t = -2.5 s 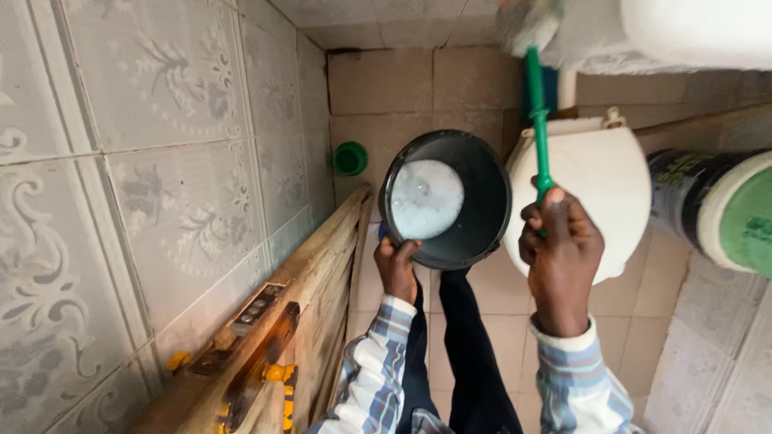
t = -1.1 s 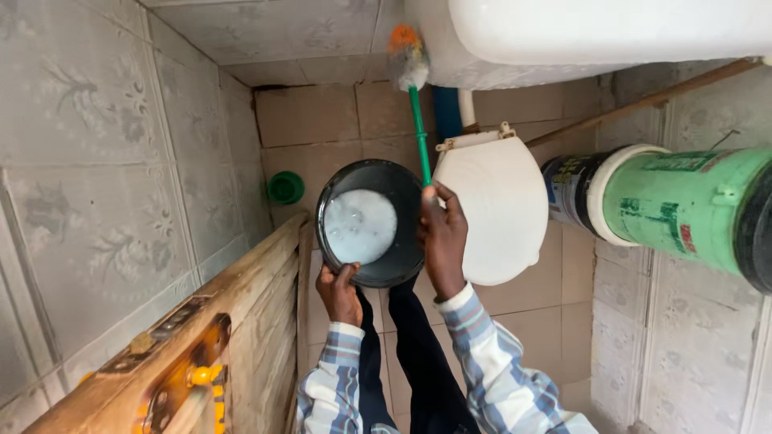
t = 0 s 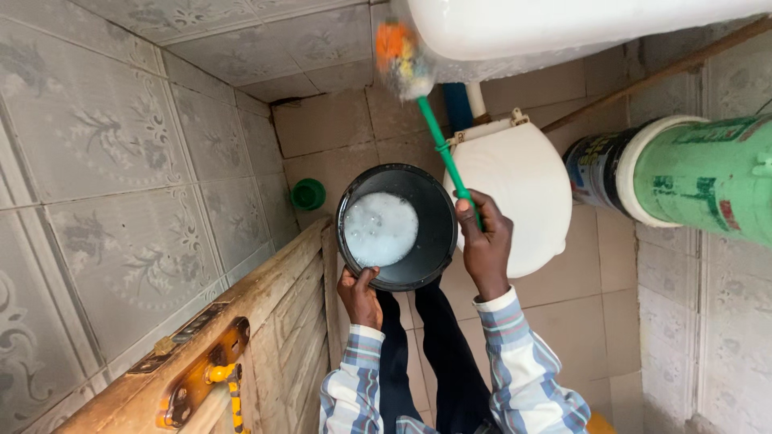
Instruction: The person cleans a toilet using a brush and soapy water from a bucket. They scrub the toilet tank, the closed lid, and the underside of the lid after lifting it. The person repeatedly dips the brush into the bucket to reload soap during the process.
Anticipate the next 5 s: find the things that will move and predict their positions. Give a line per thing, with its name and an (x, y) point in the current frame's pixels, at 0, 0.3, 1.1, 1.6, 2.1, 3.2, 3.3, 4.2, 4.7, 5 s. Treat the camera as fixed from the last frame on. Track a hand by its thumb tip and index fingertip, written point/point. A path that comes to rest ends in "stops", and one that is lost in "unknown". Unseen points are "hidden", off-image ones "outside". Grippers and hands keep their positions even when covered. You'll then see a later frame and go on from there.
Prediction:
black plastic bucket: (397, 228) (395, 229) (399, 223) (391, 217) (396, 217) (361, 224) (358, 228) (339, 221) (371, 224) (405, 205)
green-handled toilet brush: (437, 135) (428, 117) (438, 246) (467, 184) (440, 151) (427, 125) (409, 125) (358, 50) (501, 45) (574, 35)
left hand: (372, 268)/(369, 263) (366, 271)/(364, 261) (372, 269)/(366, 259) (374, 260)/(366, 255) (376, 257)/(369, 254) (335, 278)/(325, 265) (328, 281)/(320, 273) (302, 292)/(296, 275) (332, 300)/(323, 278) (357, 279)/(352, 274)
right hand: (458, 195)/(457, 190) (452, 181)/(456, 166) (484, 271)/(479, 261) (481, 239)/(466, 244) (456, 220)/(432, 226) (461, 213)/(441, 222) (455, 206)/(435, 220) (450, 113)/(452, 126) (609, 71)/(609, 81) (718, 58)/(704, 72)

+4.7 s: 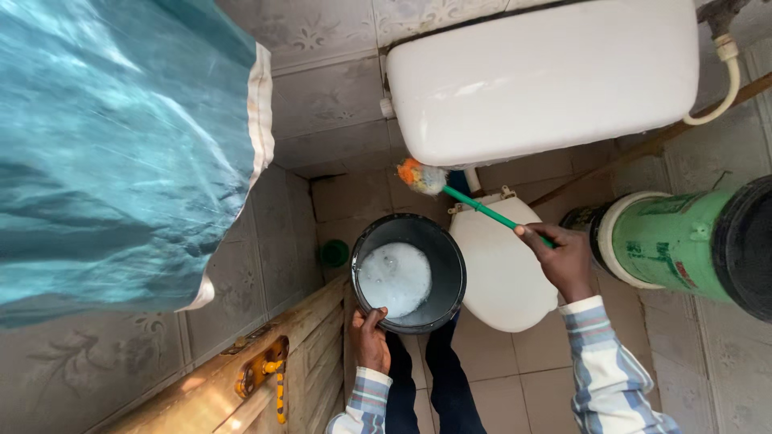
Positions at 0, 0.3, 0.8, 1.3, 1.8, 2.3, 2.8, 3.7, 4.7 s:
black plastic bucket: (408, 274) (427, 265) (461, 259) (467, 257) (456, 257) (464, 260) (509, 238) (572, 231) (581, 219)
green-handled toilet brush: (476, 206) (506, 208) (507, 274) (540, 194) (530, 168) (550, 173) (603, 146) (622, 225) (680, 140)
left hand: (383, 312)/(378, 300) (395, 304)/(392, 301) (426, 296)/(426, 293) (437, 296)/(434, 291) (425, 294)/(422, 288) (431, 294)/(430, 288) (486, 282)/(482, 280) (551, 272)/(544, 268) (565, 262)/(559, 259)
right hand: (515, 227)/(522, 227) (552, 230)/(559, 230) (552, 289)/(563, 286) (606, 211)/(608, 202) (597, 171)/(595, 166) (610, 176)/(616, 177) (666, 146)/(668, 145) (676, 213)/(669, 207) (746, 146)/(752, 136)

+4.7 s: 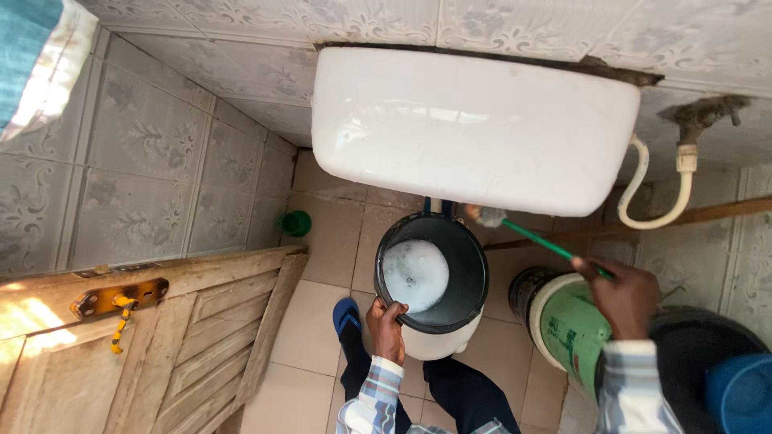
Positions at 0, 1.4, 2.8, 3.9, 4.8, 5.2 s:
black plastic bucket: (432, 274) (433, 252) (429, 246) (416, 255) (407, 250) (403, 247)
green-handled toilet brush: (533, 237) (522, 198) (592, 178) (532, 179) (500, 170) (490, 167)
left hand: (401, 305)/(397, 301) (400, 282)/(396, 281) (390, 269)/(388, 269) (383, 281)/(378, 281) (369, 276)/(368, 280) (367, 279)/(366, 280)
right hand: (575, 265)/(588, 258) (561, 242)/(571, 235) (643, 192)/(661, 187) (579, 190)/(592, 183) (557, 193)/(567, 185) (540, 190)/(552, 187)

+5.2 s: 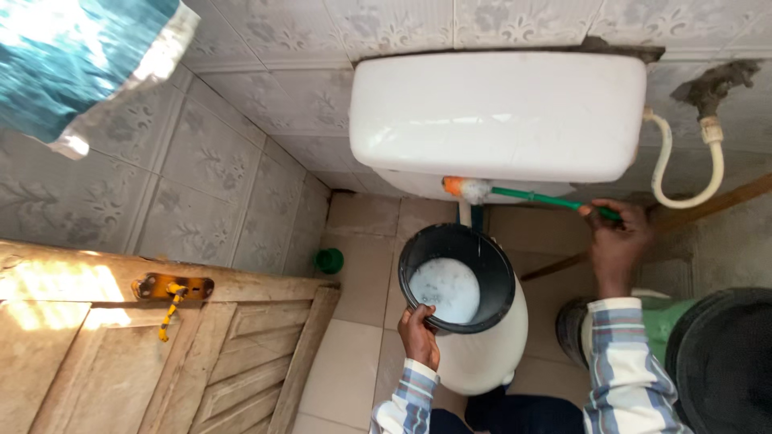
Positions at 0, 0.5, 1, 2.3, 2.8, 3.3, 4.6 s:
black plastic bucket: (456, 278) (468, 281) (532, 304) (496, 281) (502, 286) (513, 295) (369, 384)
green-handled toilet brush: (528, 197) (511, 215) (525, 342) (565, 241) (615, 214) (611, 222) (503, 372)
left hand: (424, 311)/(424, 311) (434, 307)/(432, 310) (491, 316)/(479, 316) (461, 308)/(459, 307) (466, 310)/(463, 310) (472, 319)/(472, 319) (318, 404)/(320, 399)
right hand: (580, 212)/(592, 208) (549, 221)/(562, 221) (572, 362)/(584, 360) (552, 296)/(535, 281) (603, 275)/(606, 263) (610, 268)/(612, 256) (501, 429)/(509, 409)

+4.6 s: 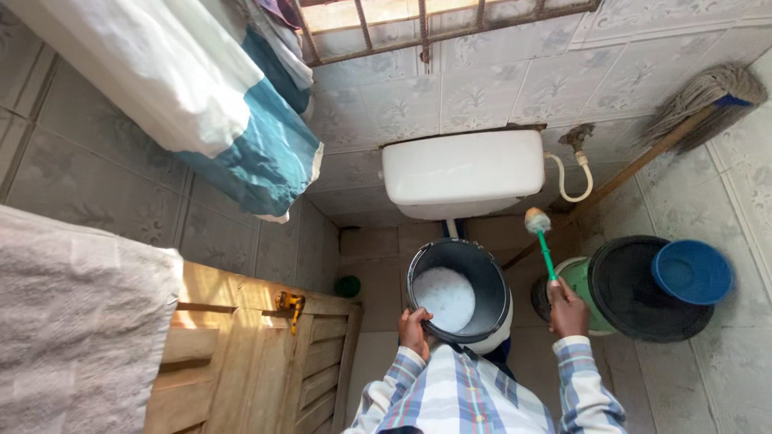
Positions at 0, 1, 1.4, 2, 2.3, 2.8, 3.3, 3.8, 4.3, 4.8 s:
black plastic bucket: (457, 291) (466, 297) (522, 331) (576, 381) (572, 412) (535, 392) (522, 370) (521, 362) (509, 367) (504, 365)
green-handled toilet brush: (545, 251) (479, 309) (522, 351) (596, 409) (591, 428) (567, 404) (543, 382) (534, 362) (541, 365) (530, 364)
left hand: (424, 313)/(424, 312) (424, 317)/(424, 317) (476, 350)/(474, 351) (529, 407)/(527, 400) (528, 431)/(525, 427) (500, 409)/(498, 404) (495, 382)/(494, 374) (494, 384)/(492, 380) (485, 386)/(483, 378) (483, 383)/(480, 375)
right hand: (554, 281)/(554, 277) (492, 326)/(498, 315) (546, 364)/(547, 354) (627, 431)/(625, 420) outside outside (572, 395)/(573, 392) (550, 383)/(552, 379) (567, 382)/(568, 381) (550, 377)/(549, 371)

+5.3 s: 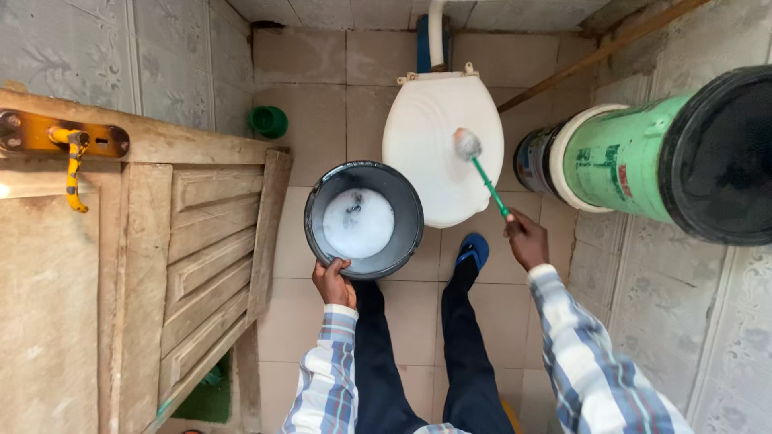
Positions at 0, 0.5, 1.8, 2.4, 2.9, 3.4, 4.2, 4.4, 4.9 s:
black plastic bucket: (363, 219) (367, 219) (364, 225) (359, 225) (383, 254) (390, 312) outside outside outside
green-handled toilet brush: (485, 178) (444, 168) (457, 116) (449, 185) (457, 205) (520, 269) outside outside outside
wooden panelled door: (96, 277) (96, 277) (96, 277) (96, 277) (96, 277) (96, 277) outside outside outside
left hand: (341, 263)/(336, 252) (347, 256)/(343, 250) (343, 262)/(336, 259) (346, 265)/(339, 254) (347, 290)/(343, 278) (278, 360)/(258, 327) (136, 354)/(72, 345) (142, 378)/(65, 366) (229, 426)/(167, 400)
right hand: (507, 214)/(506, 207) (487, 184)/(487, 177) (463, 149)/(461, 138) (485, 215)/(480, 198) (431, 263)/(449, 270) (456, 332)/(480, 341) outside outside outside

